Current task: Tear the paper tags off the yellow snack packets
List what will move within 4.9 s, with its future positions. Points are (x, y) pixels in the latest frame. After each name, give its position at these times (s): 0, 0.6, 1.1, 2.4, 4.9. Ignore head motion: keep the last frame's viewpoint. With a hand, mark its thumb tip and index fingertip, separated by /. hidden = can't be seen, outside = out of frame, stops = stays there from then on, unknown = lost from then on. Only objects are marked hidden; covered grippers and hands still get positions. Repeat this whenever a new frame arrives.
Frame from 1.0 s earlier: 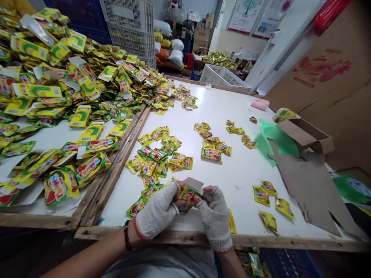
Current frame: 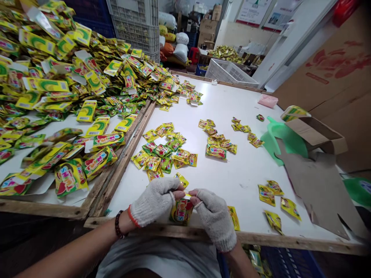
yellow watermelon snack box: (216, 152) (216, 152) (220, 155) (187, 210) hidden
left hand: (184, 192)/(183, 195) (186, 215)/(183, 211) (218, 158)/(219, 152) (185, 197)/(185, 199) unknown
right hand: (194, 198)/(188, 196) (198, 208)/(188, 200) unknown

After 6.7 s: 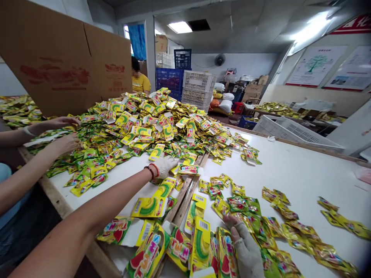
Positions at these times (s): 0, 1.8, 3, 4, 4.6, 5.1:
yellow watermelon snack box: hidden (179, 249) outside outside outside outside
left hand: (173, 175)/(179, 165) (129, 208)/(136, 189) outside/(237, 226) outside outside outside
right hand: (231, 225)/(228, 218) outside/(220, 250) outside/(269, 268) outside outside outside

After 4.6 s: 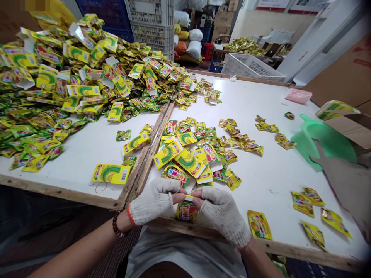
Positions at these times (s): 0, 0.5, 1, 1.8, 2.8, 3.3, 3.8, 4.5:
yellow watermelon snack box: (168, 154) (168, 154) (161, 146) (177, 202) (173, 203) (175, 205) hidden hidden
yellow watermelon snack box: (190, 163) (190, 163) (190, 163) (190, 163) (190, 163) (190, 163) (193, 154) (178, 204)
left hand: (186, 196)/(184, 201) (180, 206)/(187, 198) (169, 151)/(166, 141) (172, 198)/(173, 185) (172, 186)/(173, 189) (176, 183)/(176, 190) (190, 160)/(194, 158) (173, 197)/(176, 196)
right hand: (194, 198)/(190, 196) (203, 206)/(190, 196) (269, 216)/(264, 208) (189, 196)/(184, 192) (182, 189)/(180, 188) (193, 198)/(184, 195) (248, 211)/(246, 201) (189, 198)/(186, 196)

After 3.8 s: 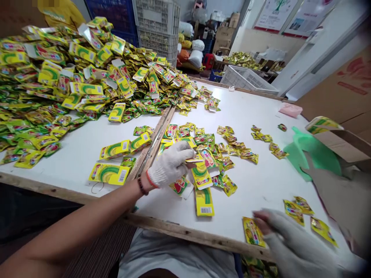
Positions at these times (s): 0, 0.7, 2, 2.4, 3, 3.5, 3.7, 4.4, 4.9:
yellow watermelon snack box: (194, 158) (177, 207) (203, 216) hidden hidden hidden hidden hidden hidden
yellow watermelon snack box: (181, 185) (181, 185) (181, 187) (181, 178) (178, 208) (178, 211) (177, 210) hidden hidden
yellow watermelon snack box: (201, 173) (201, 173) (201, 173) (201, 173) (201, 173) (201, 173) (201, 173) (203, 175) (183, 195)
left hand: (191, 164)/(195, 162) (173, 200)/(176, 199) (177, 191)/(185, 186) (180, 185)/(181, 186) (177, 200)/(179, 199) (178, 194)/(178, 199) (177, 196)/(178, 202) (202, 172)/(209, 172) (185, 197)/(182, 177)
right hand: (245, 216)/(243, 207) (188, 201)/(185, 199) (220, 218)/(212, 208) unknown

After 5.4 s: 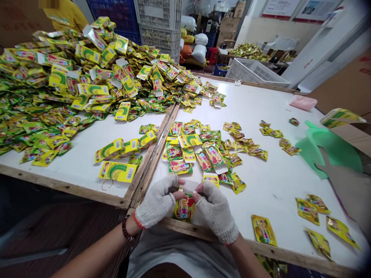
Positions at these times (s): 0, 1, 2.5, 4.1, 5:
yellow watermelon snack box: (211, 181) (211, 181) (214, 194) (194, 207) hidden
left hand: (184, 193)/(185, 184) (183, 193)/(184, 198) (208, 189)/(207, 189) (195, 190)/(193, 195) (179, 175)/(184, 164)
right hand: (196, 193)/(194, 190) (196, 195)/(190, 196) (261, 208)/(255, 205) (201, 193)/(196, 192) unknown

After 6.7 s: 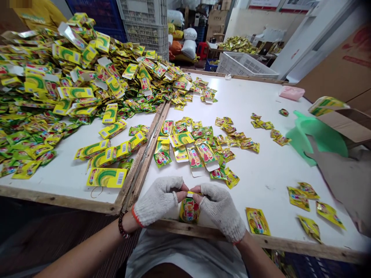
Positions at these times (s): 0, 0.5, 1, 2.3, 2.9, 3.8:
yellow watermelon snack box: (207, 154) (207, 154) (213, 153) (191, 206) (192, 210) hidden
yellow watermelon snack box: (195, 159) (195, 159) (195, 159) (195, 159) (195, 159) (204, 176)
left hand: (187, 192)/(188, 194) (194, 187)/(193, 192) (210, 155)/(215, 153) (188, 193)/(189, 192) (188, 203)/(187, 209) (201, 183)/(202, 170)
right hand: (195, 193)/(190, 191) (205, 204)/(192, 198) unknown

